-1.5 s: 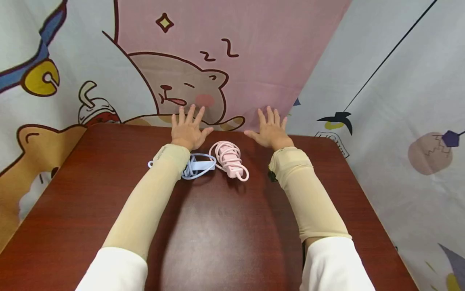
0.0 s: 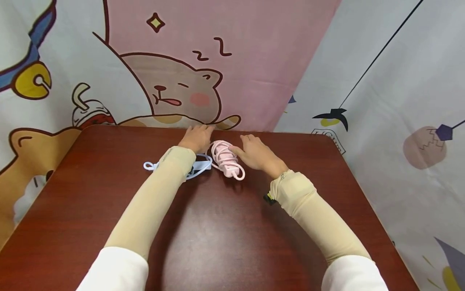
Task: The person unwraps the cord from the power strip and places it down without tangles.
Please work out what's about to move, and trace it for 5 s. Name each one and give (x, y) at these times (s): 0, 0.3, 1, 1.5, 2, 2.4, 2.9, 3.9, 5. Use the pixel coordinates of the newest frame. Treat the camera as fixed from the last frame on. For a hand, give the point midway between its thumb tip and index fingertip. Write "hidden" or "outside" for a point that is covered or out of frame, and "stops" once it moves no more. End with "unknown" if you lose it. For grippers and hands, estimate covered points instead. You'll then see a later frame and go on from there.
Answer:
pink power strip with cord: (227, 159) (227, 159) (226, 157) (231, 158) (238, 155) (239, 149) (243, 143) (236, 146) (241, 156)
left hand: (218, 133) (219, 137) (220, 143) (221, 145) (224, 145) (225, 142) (227, 136) (218, 138) (222, 142)
right hand: (241, 141) (238, 156) (234, 168) (243, 163) (253, 158) (257, 154) (265, 147) (267, 141) (248, 143)

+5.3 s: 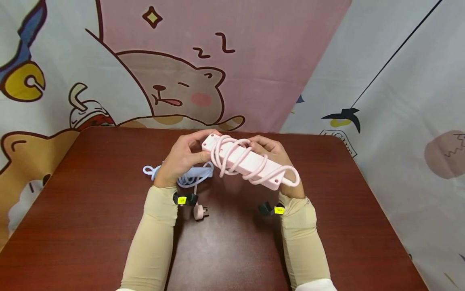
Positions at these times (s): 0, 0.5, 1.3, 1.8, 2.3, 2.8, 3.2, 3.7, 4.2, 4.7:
pink power strip with cord: (243, 161) (245, 157) (239, 138) (238, 133) (241, 134) (244, 136) (239, 133) (236, 135) (235, 138) (230, 140)
left hand: (223, 145) (225, 142) (219, 132) (221, 130) (224, 133) (228, 135) (221, 132) (220, 132) (215, 132) (210, 133)
right hand: (252, 145) (257, 140) (267, 143) (261, 137) (232, 150) (237, 147) (250, 137) (258, 131) (284, 128) (282, 129)

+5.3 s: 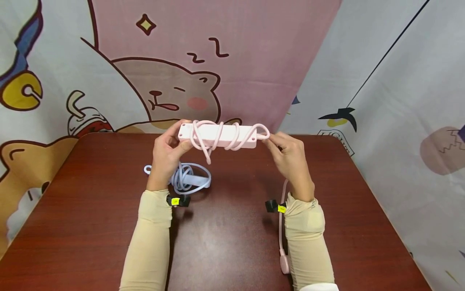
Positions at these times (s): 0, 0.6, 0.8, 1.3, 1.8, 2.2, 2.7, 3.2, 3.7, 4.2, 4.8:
pink power strip with cord: (217, 135) (208, 126) (209, 127) (212, 129) (207, 126) (209, 127) (211, 131) (216, 138) (217, 141) (214, 140) (205, 129)
left hand: (197, 131) (188, 127) (188, 127) (192, 129) (188, 127) (190, 128) (193, 131) (199, 134) (200, 135) (194, 134) (185, 129)
right hand: (268, 139) (254, 145) (254, 146) (253, 147) (253, 139) (254, 131) (257, 114) (266, 102) (270, 102) (274, 117) (267, 135)

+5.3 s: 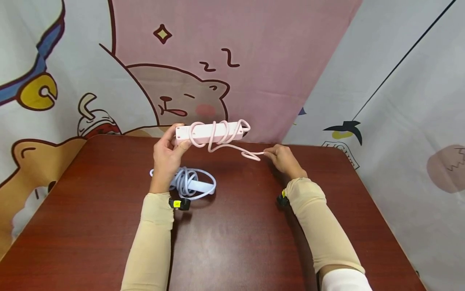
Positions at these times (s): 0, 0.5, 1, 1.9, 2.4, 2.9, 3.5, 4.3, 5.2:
pink power strip with cord: (209, 133) (214, 135) (214, 135) (214, 133) (211, 133) (208, 133) (209, 134) (217, 141) (221, 147)
left hand: (192, 133) (196, 134) (196, 134) (195, 132) (193, 132) (190, 133) (191, 133) (200, 138) (207, 141)
right hand: (269, 153) (263, 161) (265, 137) (239, 153) (235, 172) (245, 179) (249, 166) (269, 140) (269, 140)

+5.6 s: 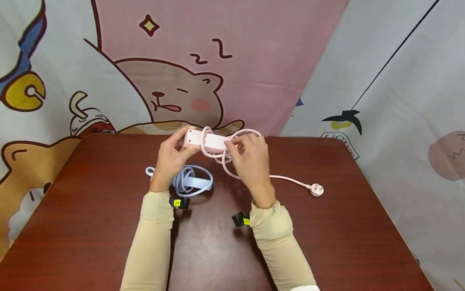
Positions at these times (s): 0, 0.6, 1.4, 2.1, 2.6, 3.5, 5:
pink power strip with cord: (216, 143) (211, 140) (210, 135) (208, 136) (209, 137) (195, 128) (211, 136)
left hand: (202, 138) (197, 134) (193, 134) (190, 134) (191, 134) (172, 129) (195, 131)
right hand: (236, 143) (241, 140) (233, 140) (276, 124) (290, 123) (301, 141) (243, 150)

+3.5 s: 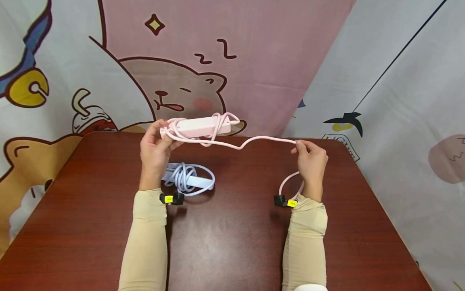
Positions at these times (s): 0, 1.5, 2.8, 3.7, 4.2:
pink power strip with cord: (198, 128) (214, 135) (213, 126) (220, 137) (214, 136)
left hand: (176, 128) (199, 131) (195, 124) (201, 129) (192, 126)
right hand: (303, 142) (246, 150) (222, 144) (272, 128) (275, 135)

